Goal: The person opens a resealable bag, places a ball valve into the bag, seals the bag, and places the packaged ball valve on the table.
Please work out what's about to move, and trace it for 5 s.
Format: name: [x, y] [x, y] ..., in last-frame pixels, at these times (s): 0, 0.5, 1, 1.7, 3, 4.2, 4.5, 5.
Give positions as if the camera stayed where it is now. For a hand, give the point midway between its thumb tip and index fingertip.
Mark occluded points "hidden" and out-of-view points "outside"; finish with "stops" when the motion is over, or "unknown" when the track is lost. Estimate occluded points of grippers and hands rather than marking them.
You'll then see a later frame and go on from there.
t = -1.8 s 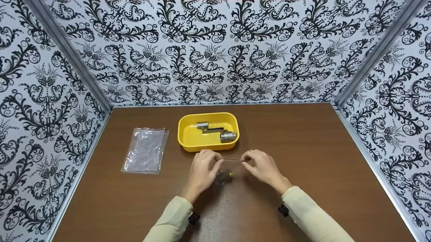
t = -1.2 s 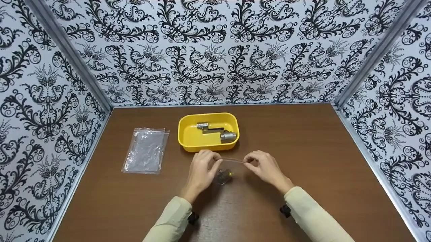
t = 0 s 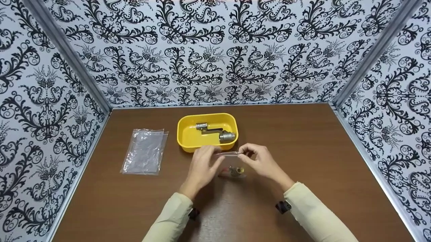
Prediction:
left hand: [224, 155] [238, 156] [238, 155] [236, 157] [232, 157] [226, 156] [223, 155] [218, 156]

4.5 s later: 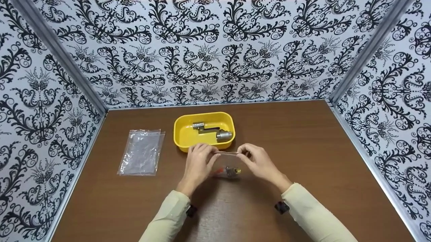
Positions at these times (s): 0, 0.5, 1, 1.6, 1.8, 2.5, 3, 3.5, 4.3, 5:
clear zip bag with red-handled brass valve: [226, 166] [224, 166] [223, 166] [223, 168] [224, 168] [230, 165] [237, 166] [257, 162] [287, 158] [303, 155]
left hand: [220, 155] [214, 155] [214, 158] [222, 159] [223, 158] [219, 156] [217, 155] [208, 156] [200, 159] [199, 160]
right hand: [239, 157] [240, 157] [245, 157] [243, 158] [238, 164] [244, 161] [250, 160] [269, 159] [299, 154] [314, 152]

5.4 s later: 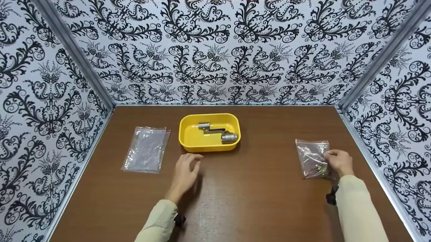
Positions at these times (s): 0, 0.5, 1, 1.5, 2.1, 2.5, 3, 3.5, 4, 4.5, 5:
clear resealable bag: [147, 150] [147, 150] [147, 150] [147, 150] [147, 150] [146, 153] [145, 156] [144, 157] [143, 157] [143, 159] [147, 157]
clear resealable bag: [146, 149] [146, 149] [146, 149] [146, 149] [145, 149] [144, 153] [143, 155] [142, 155] [141, 156] [141, 158] [145, 162]
left hand: [202, 161] [200, 162] [186, 154] [171, 151] [164, 147] [164, 151] [166, 149] [165, 150] [170, 148] [165, 150] [166, 144]
right hand: [327, 156] [333, 151] [306, 146] [261, 158] [237, 167] [233, 168] [230, 168] [228, 171] stops

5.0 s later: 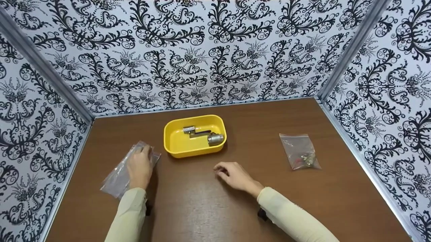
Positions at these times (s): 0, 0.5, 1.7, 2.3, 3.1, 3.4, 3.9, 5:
clear resealable bag: [132, 169] [142, 165] [202, 167] [205, 171] [203, 169] [203, 169] [201, 172] [206, 172]
left hand: [151, 153] [162, 151] [223, 175] [228, 174] [230, 176] [229, 175] [227, 176] [230, 181]
right hand: [217, 173] [214, 173] [224, 169] [229, 174] [230, 176] [227, 177] [227, 179] [231, 181]

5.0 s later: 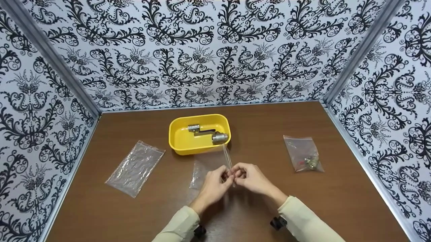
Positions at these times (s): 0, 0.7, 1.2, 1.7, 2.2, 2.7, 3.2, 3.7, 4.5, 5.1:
clear resealable bag: [210, 169] [209, 169] [211, 168] [213, 171] [216, 174] [216, 174] [217, 174] [211, 176] [205, 176] [203, 177]
left hand: [233, 179] [233, 177] [232, 176] [234, 178] [234, 181] [232, 175] [228, 166] [222, 165] [216, 166] [214, 167]
right hand: [234, 180] [234, 180] [236, 178] [237, 172] [239, 161] [237, 158] [236, 161] [230, 164] [218, 146] [224, 147]

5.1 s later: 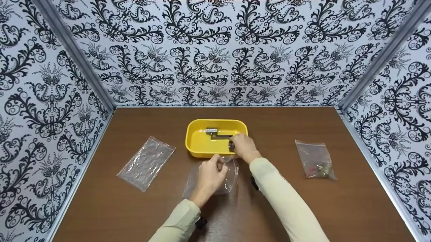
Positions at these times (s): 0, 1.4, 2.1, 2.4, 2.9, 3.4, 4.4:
large steel ball valve with black handle: [234, 144] [241, 137] [258, 157] [262, 165] [254, 169] [243, 169] [240, 176]
left hand: [225, 167] [227, 166] [226, 165] [224, 163] [230, 166] [233, 167] [236, 167]
right hand: [235, 148] [239, 140] [256, 159] [260, 168] [253, 171] [242, 172] [236, 182]

